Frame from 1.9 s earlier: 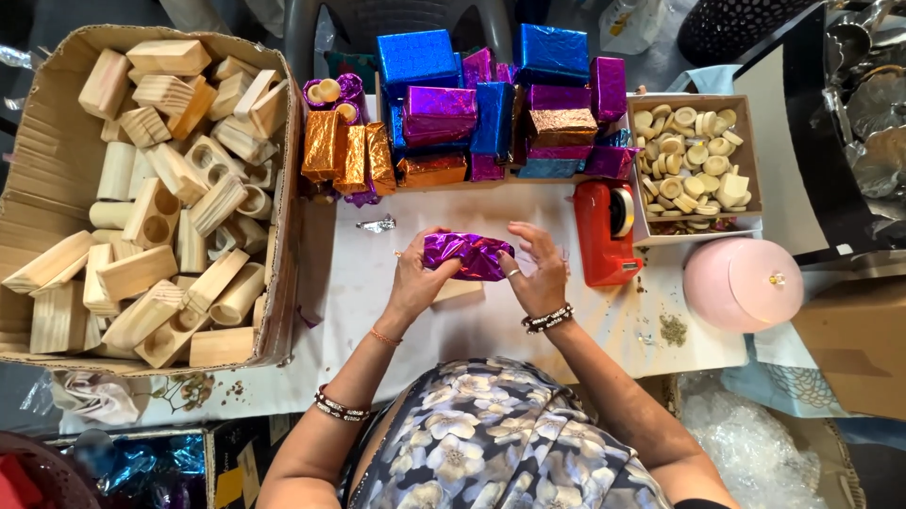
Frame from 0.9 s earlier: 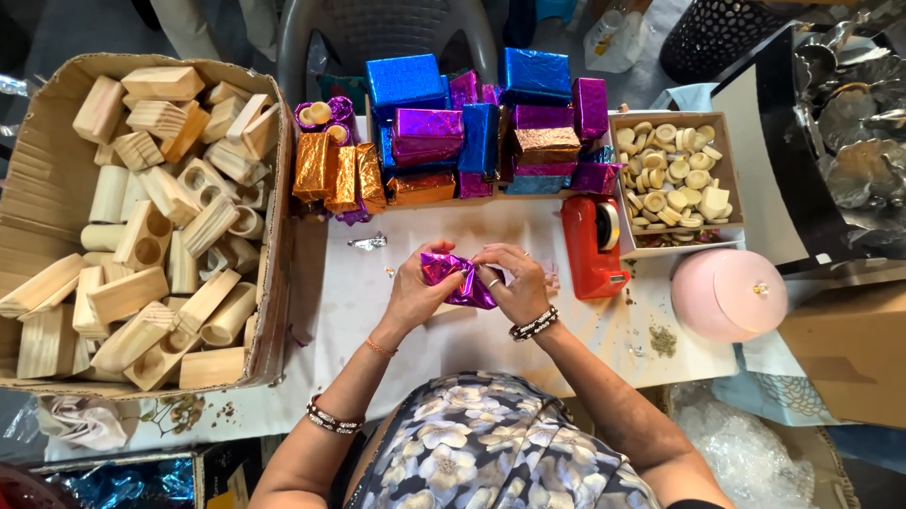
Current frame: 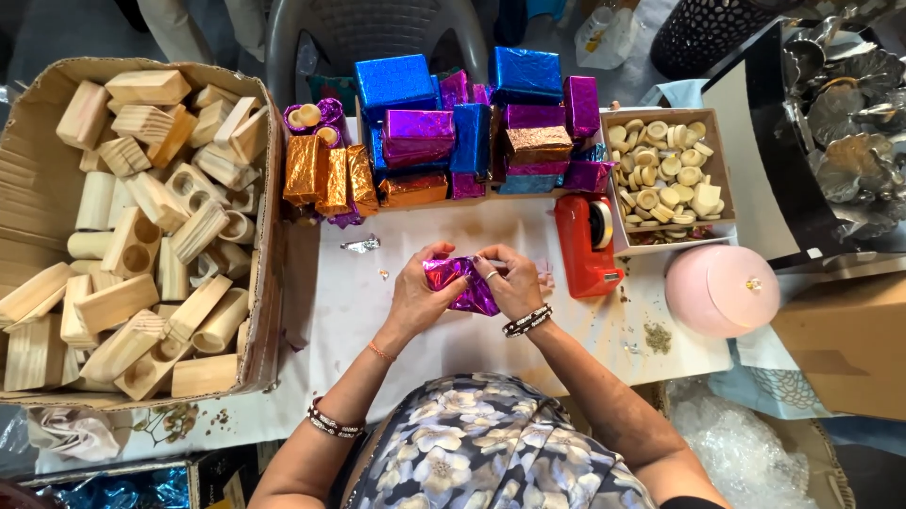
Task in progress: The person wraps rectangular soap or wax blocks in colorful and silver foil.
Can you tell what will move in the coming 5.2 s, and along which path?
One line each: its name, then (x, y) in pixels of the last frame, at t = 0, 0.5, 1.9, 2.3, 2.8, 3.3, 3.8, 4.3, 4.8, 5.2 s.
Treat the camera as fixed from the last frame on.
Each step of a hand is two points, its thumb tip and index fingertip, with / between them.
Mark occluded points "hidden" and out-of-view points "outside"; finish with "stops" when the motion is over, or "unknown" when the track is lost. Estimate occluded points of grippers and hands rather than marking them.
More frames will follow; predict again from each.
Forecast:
purple and silver foil sheet: (462, 283) (457, 273) (455, 263) (443, 258) (445, 261) (451, 273) (448, 272) (440, 273) stops
left hand: (464, 281)/(450, 249) (458, 269)/(444, 244) (442, 261)/(441, 242) (455, 267)/(438, 235) (454, 269)/(438, 234) (451, 266)/(438, 241) (444, 266)/(430, 244) (443, 268)/(437, 258) (442, 270)/(434, 256) (442, 267)/(426, 247)
right hand: (480, 260)/(476, 260) (484, 271)/(481, 260) (495, 255)/(495, 249) (481, 264)/(482, 253) (471, 268)/(472, 254) (477, 258)/(477, 253) (477, 259)/(479, 258) (464, 274)/(458, 267) stops

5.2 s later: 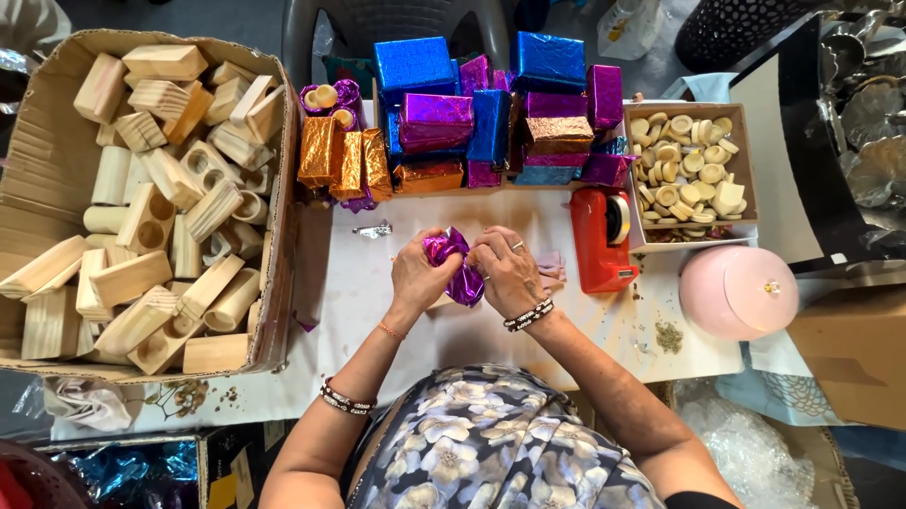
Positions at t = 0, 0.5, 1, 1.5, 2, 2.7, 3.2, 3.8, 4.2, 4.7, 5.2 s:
purple and silver foil sheet: (454, 264) (452, 270) (453, 252) (449, 230) (443, 238) (451, 303) (452, 315) (445, 306) (443, 302) stops
left hand: (458, 254)/(442, 233) (454, 259)/(451, 256) (435, 255)/(439, 232) (425, 237)/(427, 223) (397, 235)/(409, 236) (462, 279)/(477, 265) (463, 281)/(465, 280) (462, 272)/(463, 270) (459, 263)/(459, 259) (457, 261)/(457, 259) (452, 260)/(450, 257)
right hand: (481, 265)/(475, 259) (485, 270)/(475, 268) (501, 249)/(507, 239) (511, 247)/(520, 219) (489, 269)/(494, 262) (484, 284)/(484, 276) (488, 274)/(486, 266) stops

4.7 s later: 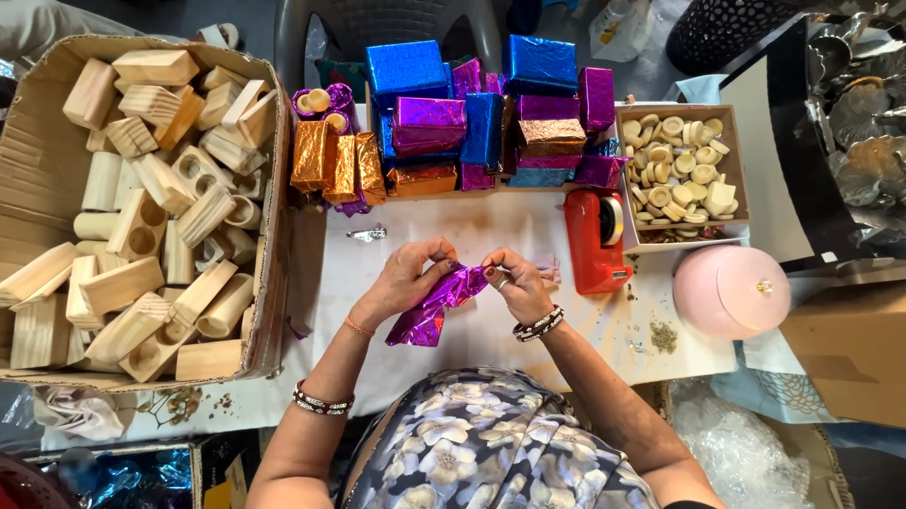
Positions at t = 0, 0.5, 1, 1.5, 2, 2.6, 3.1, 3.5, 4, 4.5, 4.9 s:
purple and silver foil sheet: (436, 303) (434, 299) (456, 298) (483, 302) (400, 266) (375, 225) (441, 267) (443, 271) (450, 277) (446, 275) (446, 270)
pale rectangular block: (442, 294) (442, 294) (448, 295) (451, 295) (453, 295) (496, 267) (520, 267) stops
left hand: (450, 264)/(450, 262) (445, 263)/(443, 260) (429, 241)/(443, 241) (446, 304)/(464, 276) (357, 256)/(358, 244) (338, 234)/(334, 215) (467, 322)/(463, 312) (446, 335)/(448, 330) (436, 262)/(435, 232) (441, 285)/(443, 265) (455, 335)/(452, 295)
right hand: (486, 270)/(485, 272) (486, 271)/(486, 271) (514, 241)/(511, 241) (520, 230)/(516, 231) (466, 273)/(468, 253) (493, 291)/(496, 253) (463, 295)/(451, 279) (452, 331)/(447, 294) (450, 334)/(445, 292) (451, 335)/(449, 293) (488, 279)/(492, 256)

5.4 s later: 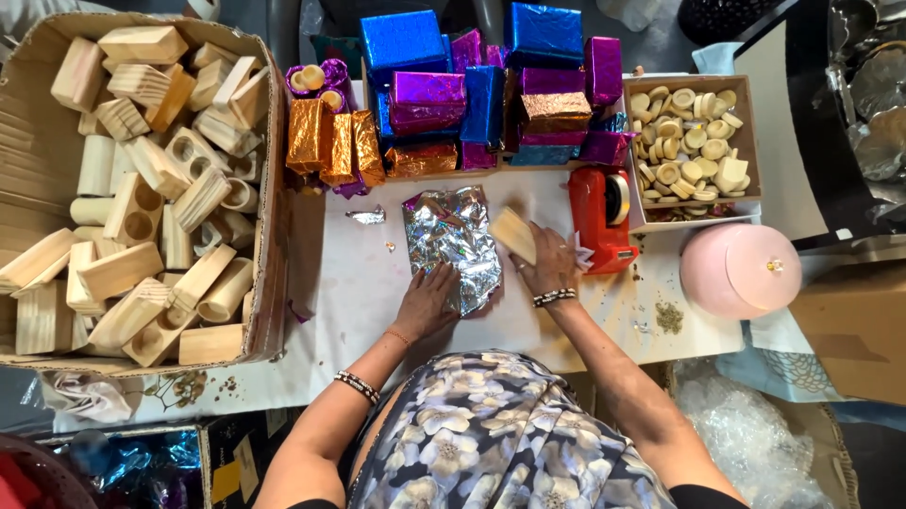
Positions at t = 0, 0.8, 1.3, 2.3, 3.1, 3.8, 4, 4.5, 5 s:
purple and silver foil sheet: (452, 247) (498, 242) (504, 242) (481, 244) (477, 241) (456, 255) stops
pale rectangular block: (515, 235) (465, 274) (482, 269) (471, 278) (469, 268) hidden hidden hidden hidden
left hand: (457, 318)/(458, 274) (444, 300)/(438, 248) (452, 296)/(453, 291) (451, 295)/(460, 258) (442, 303)/(441, 278) (439, 280)/(438, 273) (437, 280)/(436, 270) (453, 283)/(460, 257) (449, 289)/(450, 266)
right hand: (512, 257)/(532, 222) (476, 296)/(476, 254) (489, 294)/(496, 255) (482, 298)/(481, 264) (486, 283)/(486, 254) (481, 271)/(477, 261) (479, 283)/(483, 264) (488, 273)/(490, 270) (502, 258)/(502, 255)

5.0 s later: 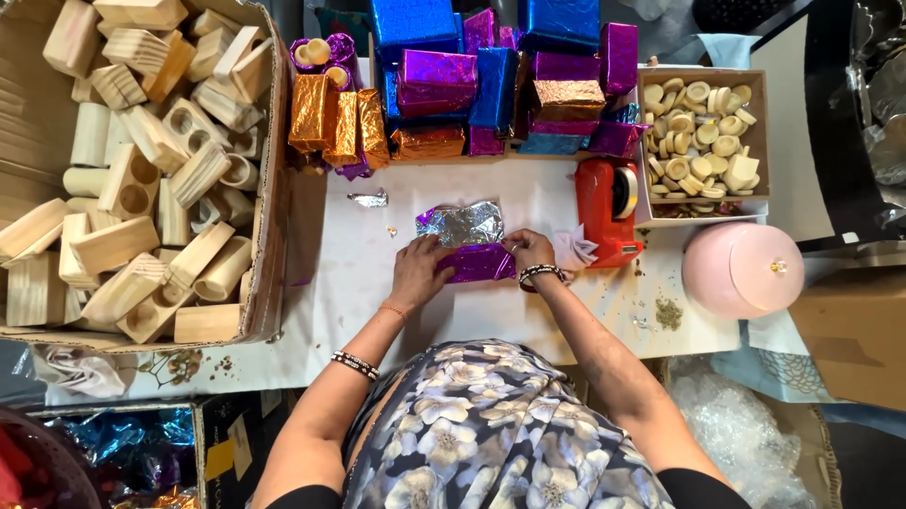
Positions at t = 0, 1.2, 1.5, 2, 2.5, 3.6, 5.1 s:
left hand: (452, 273)/(453, 249) (449, 271)/(447, 248) (450, 271)/(447, 249) (446, 270)/(445, 250) (442, 226)/(445, 205) (446, 238)/(438, 210) (452, 287)/(449, 247)
right hand: (505, 243)/(506, 241) (510, 272)/(507, 253) (521, 246)/(525, 239) (472, 279)/(468, 249) (474, 283)/(468, 250) (476, 285)/(468, 252) (482, 280)/(475, 250)

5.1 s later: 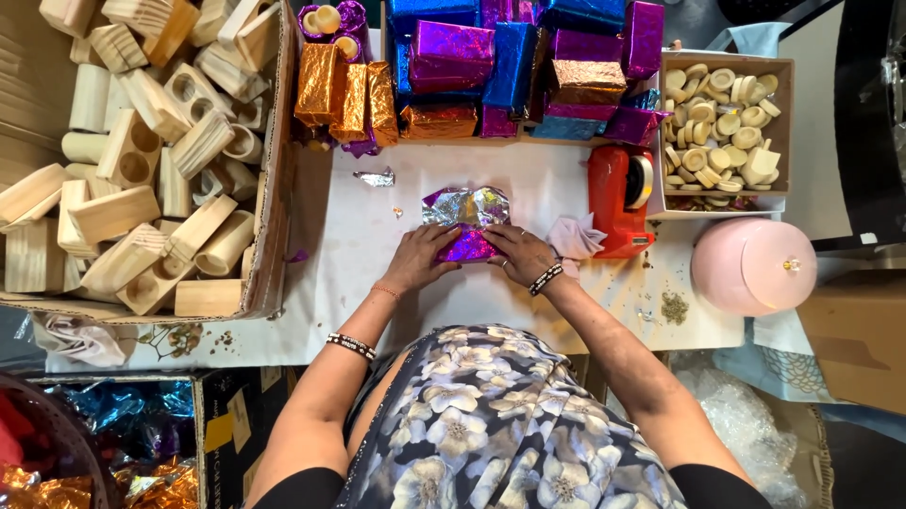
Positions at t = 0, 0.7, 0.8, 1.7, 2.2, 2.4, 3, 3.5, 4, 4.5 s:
left hand: (458, 269)/(457, 228) (444, 243)/(429, 209) (444, 241)/(428, 206) (461, 294)/(469, 289) (461, 287)/(465, 281) (460, 267)/(464, 262) (444, 225)/(444, 223) (471, 240)/(468, 226) (469, 260)/(464, 225) (462, 213)/(464, 196)
right hand: (489, 263)/(484, 232) (485, 266)/(487, 233) (486, 255)/(488, 220) (482, 268)/(477, 229) (489, 263)/(474, 227) (504, 231)/(494, 217) (500, 229)/(502, 224) (502, 222)/(502, 226) (493, 230)/(496, 209) (479, 251)/(474, 227)

